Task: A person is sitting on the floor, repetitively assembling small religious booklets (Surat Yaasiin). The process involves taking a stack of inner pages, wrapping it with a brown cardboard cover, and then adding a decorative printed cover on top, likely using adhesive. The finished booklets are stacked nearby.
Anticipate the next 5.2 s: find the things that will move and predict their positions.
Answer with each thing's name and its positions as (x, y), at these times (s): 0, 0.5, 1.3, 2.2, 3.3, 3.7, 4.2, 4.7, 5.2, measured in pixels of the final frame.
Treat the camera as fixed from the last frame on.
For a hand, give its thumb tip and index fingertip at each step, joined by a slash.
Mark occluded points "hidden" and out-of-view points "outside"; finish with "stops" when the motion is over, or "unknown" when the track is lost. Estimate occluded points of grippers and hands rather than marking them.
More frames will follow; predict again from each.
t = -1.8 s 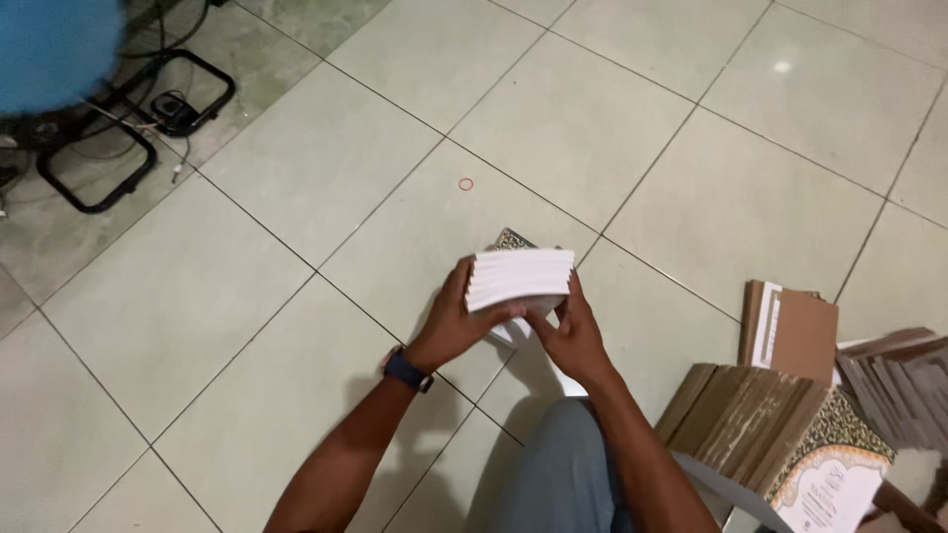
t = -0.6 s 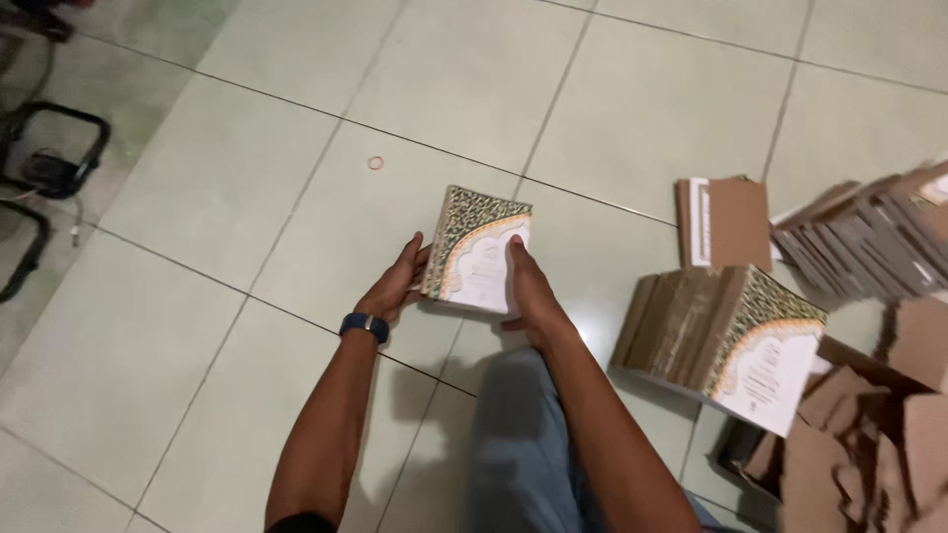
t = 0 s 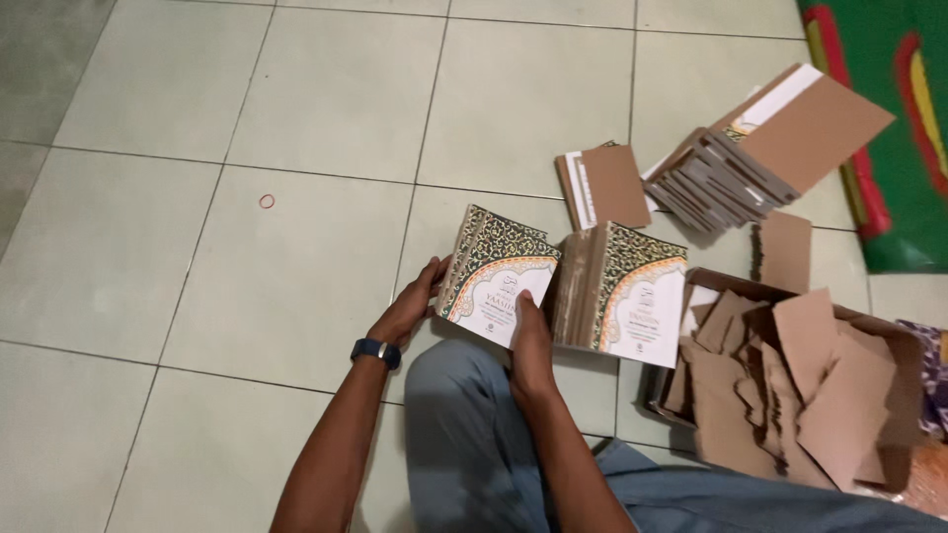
bundle of Yaasiin booklets: (501, 287) (510, 273) (498, 266) stops
Yaasiin booklet: (604, 187) (604, 187) (604, 187) (604, 187) (605, 189) (589, 185) (798, 58) (856, 121) (810, 432)
Yaasiin booklet: hidden hidden hidden hidden hidden hidden (705, 53) (772, 119) (772, 119)
left hand: (447, 253)/(460, 262) (484, 269)/(470, 227) (470, 323)/(455, 261) (718, 431)/(711, 377) unknown
right hand: (523, 295)/(520, 296) (486, 331)/(546, 286) (502, 323)/(546, 294) (739, 462)/(749, 402) (580, 185)/(623, 126) (577, 166)/(590, 140) (854, 16)/(876, 16) (938, 100)/outside (911, 402)/(877, 390)

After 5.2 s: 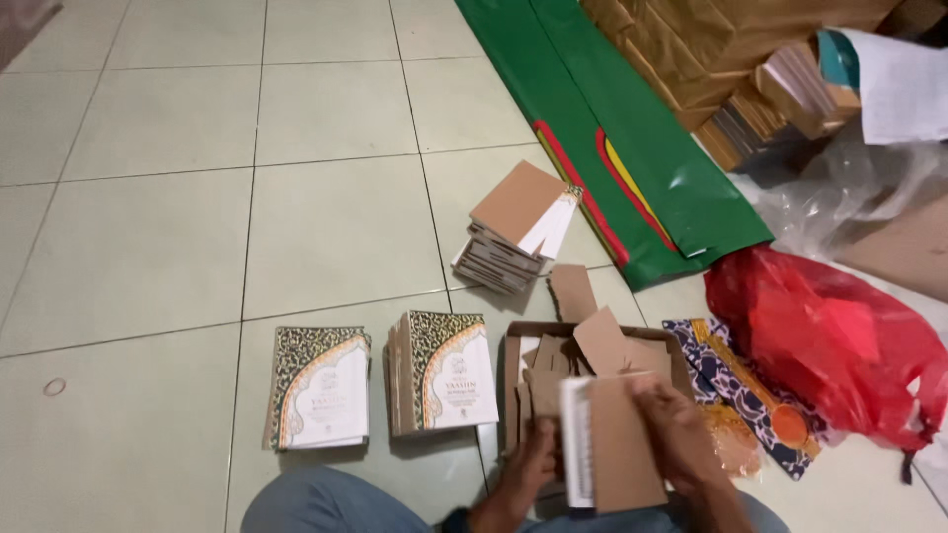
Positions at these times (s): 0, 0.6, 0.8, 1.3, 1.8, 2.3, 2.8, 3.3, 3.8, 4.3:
Yaasiin booklet: (610, 441) (561, 422) (549, 429) (551, 431) (533, 437) (566, 450) (592, 437) (552, 443) (537, 431) (534, 437)
brown cardboard cover sheet: (627, 441) (604, 419) (609, 431) (622, 430) (627, 419) (628, 398) hidden hidden hidden hidden
brown cardboard cover sheet: hidden hidden hidden hidden hidden hidden (604, 432) (573, 435) (603, 425) (620, 424)
left hand: (541, 430)/(571, 428) (559, 432)/(547, 468) (544, 432)/(548, 458) (536, 436)/(537, 423) (504, 456)/(514, 436) (514, 426)/(525, 417) (559, 488)/(552, 445) (554, 449)/(573, 455) (532, 433)/(544, 439) (516, 438)/(529, 420)
right hand: (635, 392)/(623, 390) (600, 425)/(605, 373) (598, 396)/(588, 405) (613, 388)/(605, 400) (628, 379)/(634, 397) (643, 389)/(677, 344) (619, 420)/(608, 413) (561, 441)/(578, 374) (604, 396)/(595, 422) (619, 394)/(607, 388)

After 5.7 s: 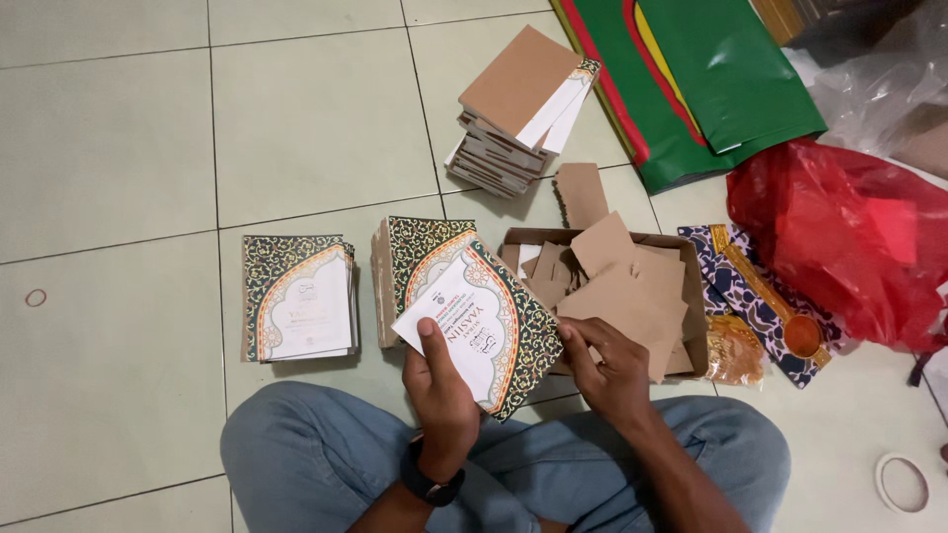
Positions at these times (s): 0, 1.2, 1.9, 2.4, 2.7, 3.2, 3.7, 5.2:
Yaasiin booklet: (480, 326) (499, 334) (495, 335) (509, 342) (499, 322) (549, 374) (279, 300) (297, 297)
Yaasiin booklet: (529, 89) (529, 89) (529, 89) (529, 89) (529, 89) (529, 89) (529, 89) (557, 167)
left hand: (424, 336)/(445, 313) (457, 332)/(471, 316) (454, 340)/(472, 319) (461, 350)/(474, 326) (451, 351)/(455, 319) (492, 422)/(502, 398) (221, 355)/(240, 330) (438, 358)/(436, 326)
right hand: (566, 340)/(556, 331) (555, 343)/(559, 326) (563, 336)/(561, 323) (600, 307)/(589, 319) (609, 302)/(568, 307) (574, 345)/(570, 299) (562, 339)/(559, 300) (552, 220)/(558, 195)

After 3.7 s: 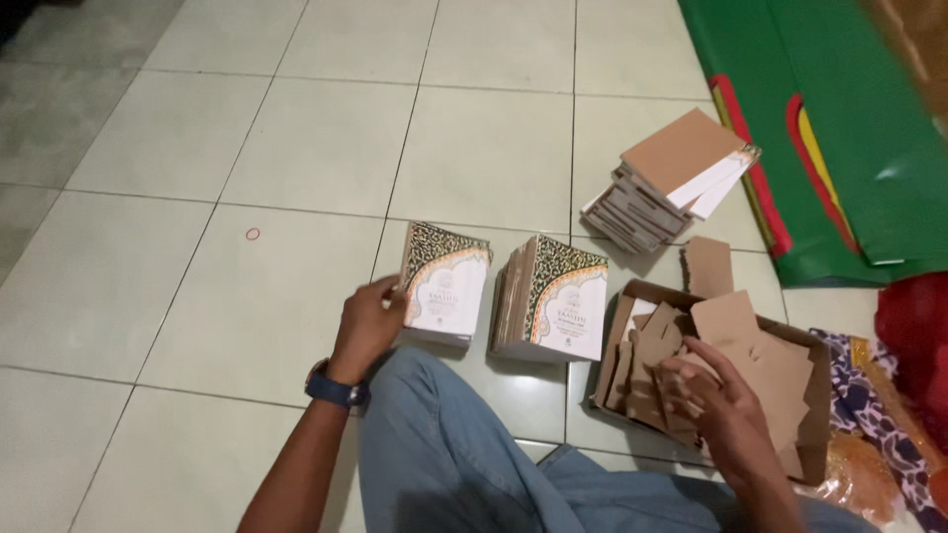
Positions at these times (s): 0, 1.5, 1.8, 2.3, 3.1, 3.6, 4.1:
Yaasiin booklet: (689, 163) (713, 230) (722, 396) (688, 377) (662, 358) (650, 358) (610, 346)
brown cardboard cover sheet: hidden hidden (719, 405) (757, 414) (784, 378) (784, 380) (766, 377)
left hand: (400, 304)/(414, 291) (588, 346)/(599, 316) (686, 485)/(716, 420) (682, 408)/(695, 380) (647, 349)/(652, 330) (629, 356)/(633, 333) (575, 346)/(573, 317)
right hand: (685, 379)/(685, 348) (708, 267)/(713, 251) (726, 431)/(698, 431) (720, 398)/(747, 367) (763, 364)/(739, 359) (757, 359)/(739, 355) (746, 364)/(732, 358)

